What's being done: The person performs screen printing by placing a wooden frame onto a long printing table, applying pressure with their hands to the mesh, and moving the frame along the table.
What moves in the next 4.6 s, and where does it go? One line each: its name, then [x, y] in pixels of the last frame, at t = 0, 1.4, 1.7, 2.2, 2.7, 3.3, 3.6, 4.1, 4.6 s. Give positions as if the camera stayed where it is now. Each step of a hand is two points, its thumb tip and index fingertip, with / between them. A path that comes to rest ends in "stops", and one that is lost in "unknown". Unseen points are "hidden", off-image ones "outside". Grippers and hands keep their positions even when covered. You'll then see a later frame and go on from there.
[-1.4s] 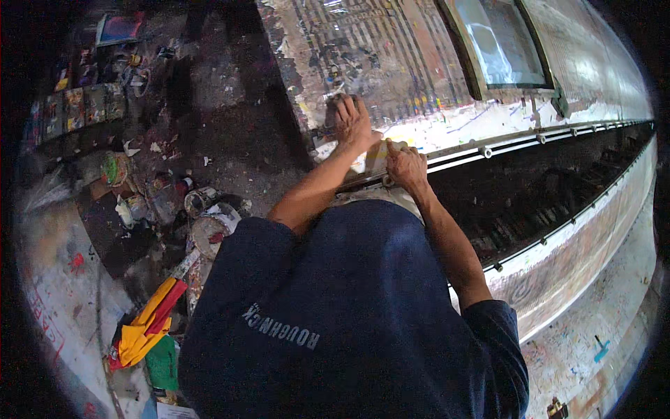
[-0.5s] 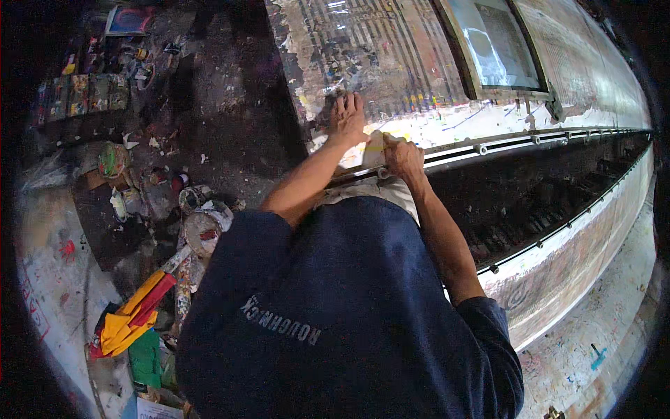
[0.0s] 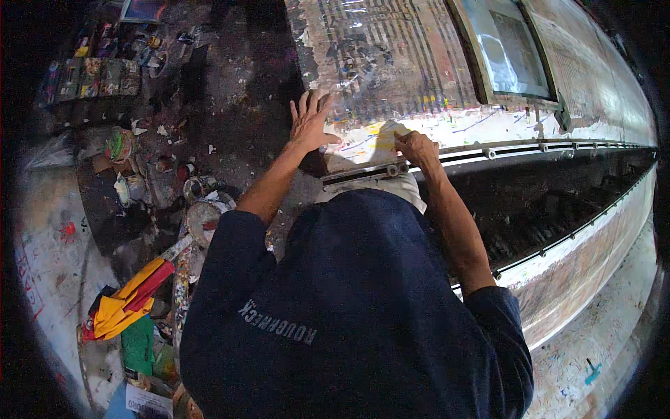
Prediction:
left hand: [336, 142]/[332, 97] [349, 133]/[331, 93] [349, 133]/[332, 95] [345, 117]/[335, 94] [342, 109]/[334, 97] [341, 131]/[329, 95] [342, 132]/[325, 92] [334, 136]/[316, 96] [380, 80]/[360, 74]
right hand: [395, 136]/[399, 143] [363, 161]/[358, 144] [357, 167]/[357, 143] [360, 175]/[356, 144] [361, 167]/[364, 140] [354, 167]/[353, 143] [358, 156]/[356, 138] [424, 148]/[421, 141] [540, 133]/[540, 133]

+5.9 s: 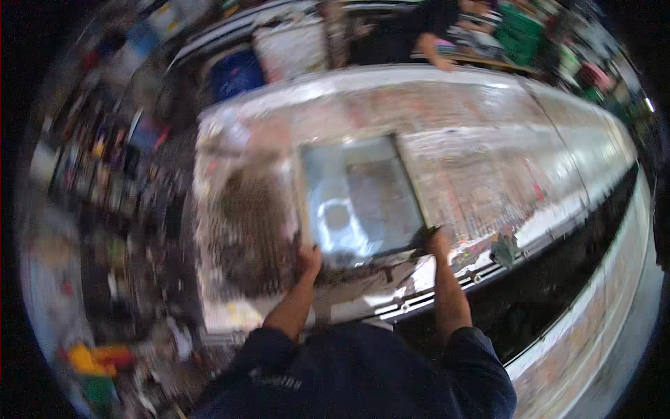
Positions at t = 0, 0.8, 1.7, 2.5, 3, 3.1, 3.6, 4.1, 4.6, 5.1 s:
wooden screen printing frame: [362, 199] [404, 192] [385, 172] [421, 195] stops
clear plastic film sheet: hidden hidden hidden hidden [412, 270] [396, 280] [331, 337] [275, 279] [269, 263] [285, 248]
left hand: [317, 241]/[307, 234] [347, 235]/[343, 233] [334, 237]/[313, 235] [390, 240]/[371, 231] [352, 263]/[364, 242] [338, 279]/[349, 261] [331, 309]/[323, 309] [228, 242]/[231, 242] [224, 190]/[223, 190] [279, 255]/[263, 237]
right hand: [429, 236]/[435, 235] [502, 233]/[494, 229] [436, 249]/[435, 244] [564, 214]/[563, 206] [464, 237]/[458, 233] [442, 248]/[440, 239] [343, 330]/[363, 307] [362, 309]/[362, 305] [342, 311]/[343, 310] [297, 289]/[297, 290]

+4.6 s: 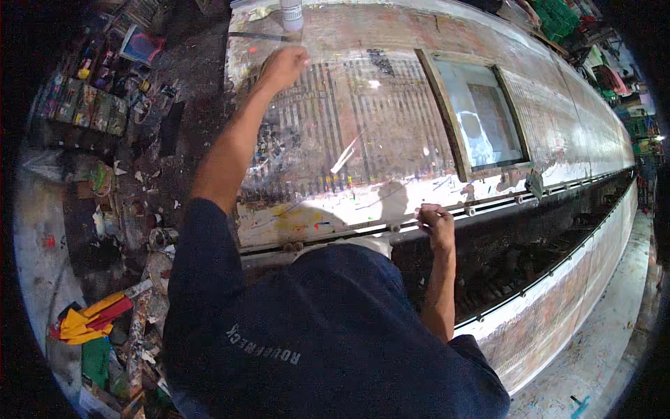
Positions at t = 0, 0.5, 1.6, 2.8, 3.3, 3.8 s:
clear plastic film sheet: [356, 147] [353, 138] [356, 136] [387, 86] [427, 31] [380, 76]
left hand: [306, 58]/[302, 59] [349, 145]/[328, 124] [332, 193]/[326, 193] [376, 174]/[375, 163] [411, 106]/[406, 92] [348, 189]/[345, 190]
right hand: [425, 209]/[424, 208] [359, 187]/[358, 188] [399, 190]/[403, 190] [397, 181]/[394, 182] [439, 125]/[438, 118] [398, 190]/[402, 177]

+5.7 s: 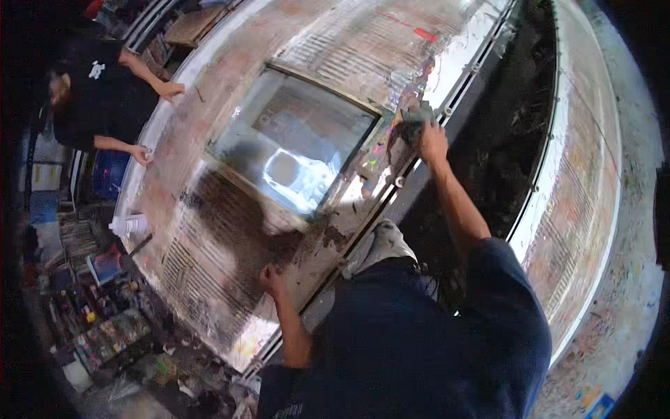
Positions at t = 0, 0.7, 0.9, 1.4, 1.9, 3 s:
grey-green rag: [416, 120] [399, 172] [316, 238] [301, 376] [304, 404] hidden
clear plastic film sheet: [215, 209] [230, 218] hidden hidden hidden hidden
left hand: [271, 264]/[274, 264] [306, 275]/[307, 274] [301, 277]/[306, 270] [296, 391]/[291, 360] [302, 385]/[303, 378] [319, 412]/[319, 411]
right hand: [418, 139]/[423, 120] [410, 171]/[401, 171] [328, 231]/[324, 219] [295, 350]/[285, 342] [311, 388]/[304, 393] [274, 404]/[269, 398]

